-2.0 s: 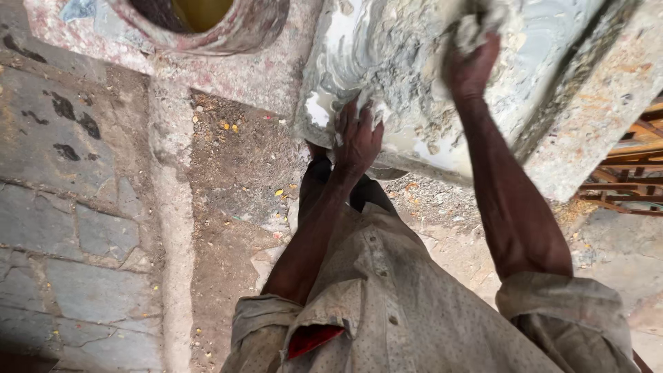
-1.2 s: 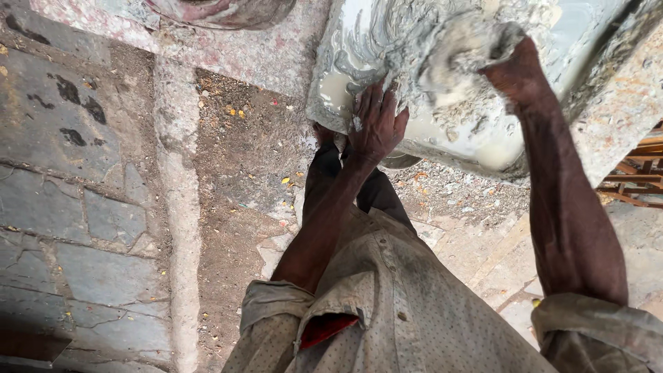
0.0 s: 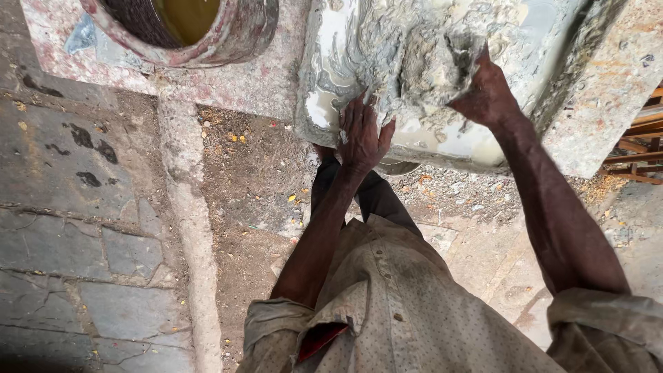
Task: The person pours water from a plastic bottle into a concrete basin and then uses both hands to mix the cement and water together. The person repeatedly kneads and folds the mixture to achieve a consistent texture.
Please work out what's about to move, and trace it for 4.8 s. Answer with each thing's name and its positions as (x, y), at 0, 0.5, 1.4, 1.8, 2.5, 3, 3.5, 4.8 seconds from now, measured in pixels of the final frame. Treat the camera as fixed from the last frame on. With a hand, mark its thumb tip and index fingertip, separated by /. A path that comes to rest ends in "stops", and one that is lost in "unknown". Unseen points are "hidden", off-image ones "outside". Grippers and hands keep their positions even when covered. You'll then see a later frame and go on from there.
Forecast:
wet grey cement mixture: (430, 62) (428, 63) (449, 34) (448, 41) (455, 74) (452, 84) (440, 81) (448, 69)
left hand: (392, 121)/(371, 104) (389, 122)/(368, 101) (400, 125)/(381, 105) (404, 129)/(387, 107) (399, 127)/(382, 106) (397, 123)/(379, 103) (398, 118)/(381, 100) (363, 95)/(331, 76)
right hand: (438, 102)/(461, 46) (418, 115)/(470, 70) (458, 88)/(495, 34) (459, 89)/(493, 38) (508, 101)/(546, 75) (522, 100)/(546, 79) (480, 117)/(513, 95) (489, 129)/(491, 110)

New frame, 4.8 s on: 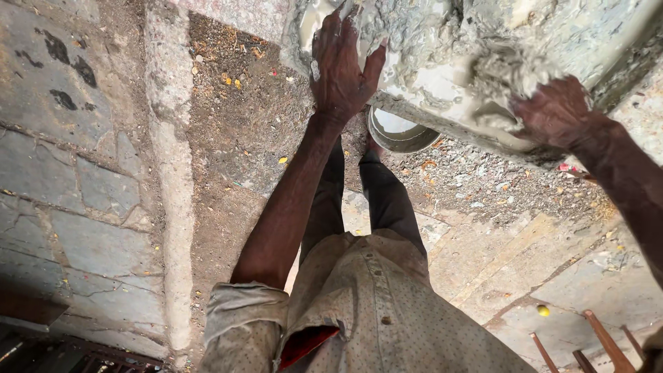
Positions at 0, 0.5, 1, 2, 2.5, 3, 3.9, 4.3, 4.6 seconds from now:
wet grey cement mixture: (487, 41) (468, 37) outside outside outside outside outside outside outside
left hand: (381, 50)/(348, 18) (382, 52)/(345, 16) (380, 50)/(347, 18) (365, 53)/(328, 16) (377, 50)/(336, 22) (386, 45)/(351, 18) (394, 48)/(360, 22) stops
right hand: (515, 122)/(523, 101) (449, 107)/(465, 111) (412, 34)/(426, 39) (396, 73)/(411, 72) outside unknown

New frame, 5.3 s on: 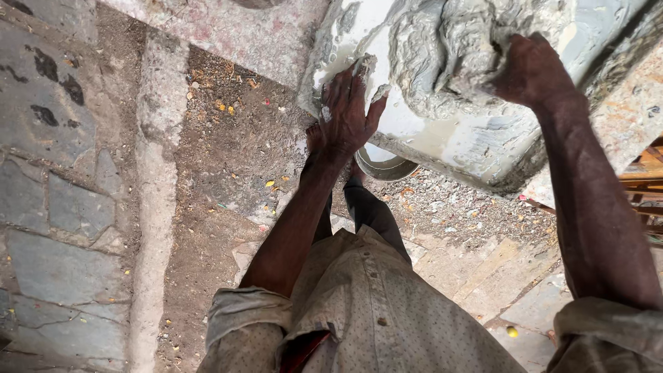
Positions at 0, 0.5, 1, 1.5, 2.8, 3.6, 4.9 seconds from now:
wet grey cement mixture: (461, 52) (458, 64) (450, 61) (465, 60) (449, 58) (455, 24) (448, 92)
left hand: (381, 99)/(359, 74) (375, 97)/(352, 73) (374, 92)/(349, 67) (374, 95)/(350, 69) (357, 87)/(331, 67) (353, 93)/(330, 76) (375, 102)/(351, 80)
right hand: (486, 90)/(499, 57) (492, 80)/(509, 52) (474, 72)/(511, 38) (528, 65)/(545, 57) (406, 48)/(421, 15) (383, 30)/(401, 7) (488, 143)/(500, 147)

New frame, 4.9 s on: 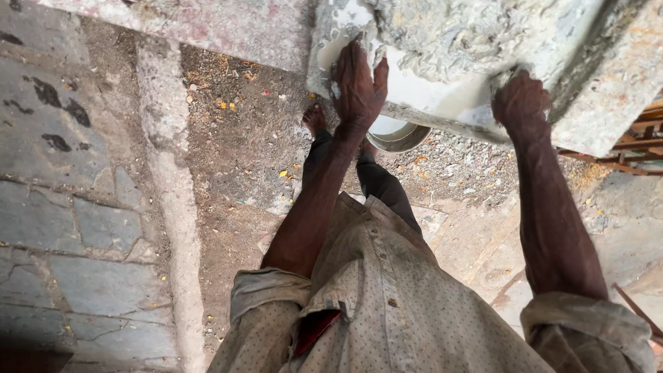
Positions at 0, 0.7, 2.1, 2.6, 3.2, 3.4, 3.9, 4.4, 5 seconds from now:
wet grey cement mixture: (456, 36) (450, 16) (477, 2) outside outside outside outside outside outside
left hand: (382, 56)/(354, 38) (381, 50)/(353, 28) (385, 30)/(355, 11) (387, 28)/(354, 9) (381, 28)/(351, 10) (378, 25)/(351, 7) (376, 24)/(342, 9) (383, 25)/(353, 9) (386, 35)/(360, 12)
right hand: (505, 82)/(518, 84) (458, 67)/(483, 46) outside (514, 48)/(540, 11) outside outside outside outside (460, 8)/outside

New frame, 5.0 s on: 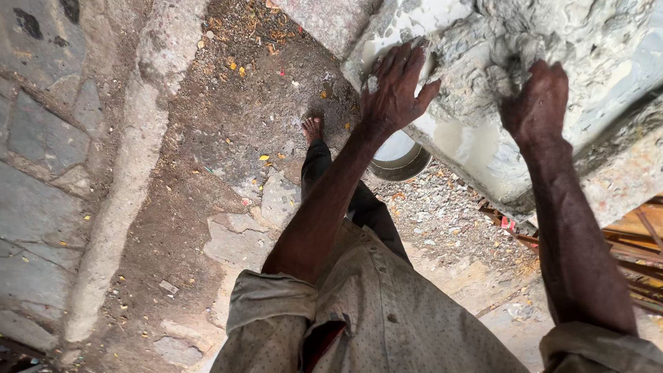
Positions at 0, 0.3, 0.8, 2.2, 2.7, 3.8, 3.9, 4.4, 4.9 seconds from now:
wet grey cement mixture: (492, 62) (488, 73) (493, 101) (471, 88) (469, 85) (483, 87) (482, 84) (479, 88) (468, 98)
left hand: (435, 83)/(420, 50) (436, 82)/(416, 42) (454, 111)/(487, 46) (439, 109)/(476, 60) (435, 110)/(457, 59) (440, 69)/(459, 37) (440, 66)/(461, 46) (447, 57)/(476, 38) (448, 55)/(479, 34)
right hand: (506, 89)/(528, 76) (476, 122)/(503, 103) (465, 141)/(492, 113) (441, 140)/(457, 124) (435, 143)/(458, 128) (479, 129)/(503, 122) (476, 128)/(499, 120) (468, 131)/(496, 118) (468, 130)/(492, 119)

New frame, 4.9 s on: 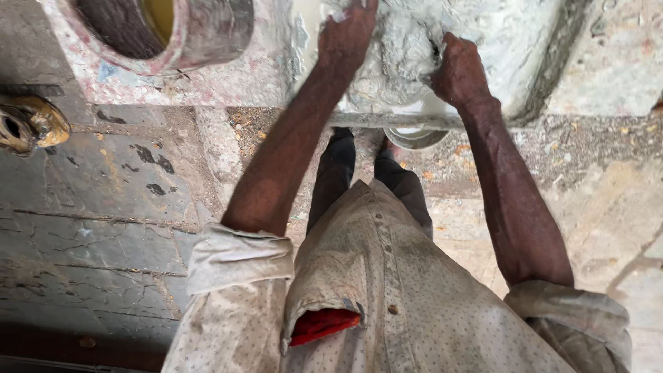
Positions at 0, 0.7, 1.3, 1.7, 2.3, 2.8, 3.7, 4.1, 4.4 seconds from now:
wet grey cement mixture: (402, 50) (396, 52) (401, 51) (393, 51) (391, 50) (382, 58) (389, 59) (389, 53) (389, 53)
left hand: (355, 33)/outside (352, 14)/(351, 20) (357, 45)/(351, 13) (335, 45)/(337, 31) (343, 48)/(345, 32) (342, 49)/(334, 22) (351, 41)/(352, 31) (352, 35)/(349, 14) (353, 25)/(353, 21)
right hand: (425, 75)/(442, 47) (432, 72)/(444, 47) (435, 67)/(439, 46) (432, 70)/(439, 46) (418, 76)/(434, 52) (423, 70)/(436, 49) (417, 71)/(425, 46) (418, 63)/(427, 33) (414, 68)/(430, 30)

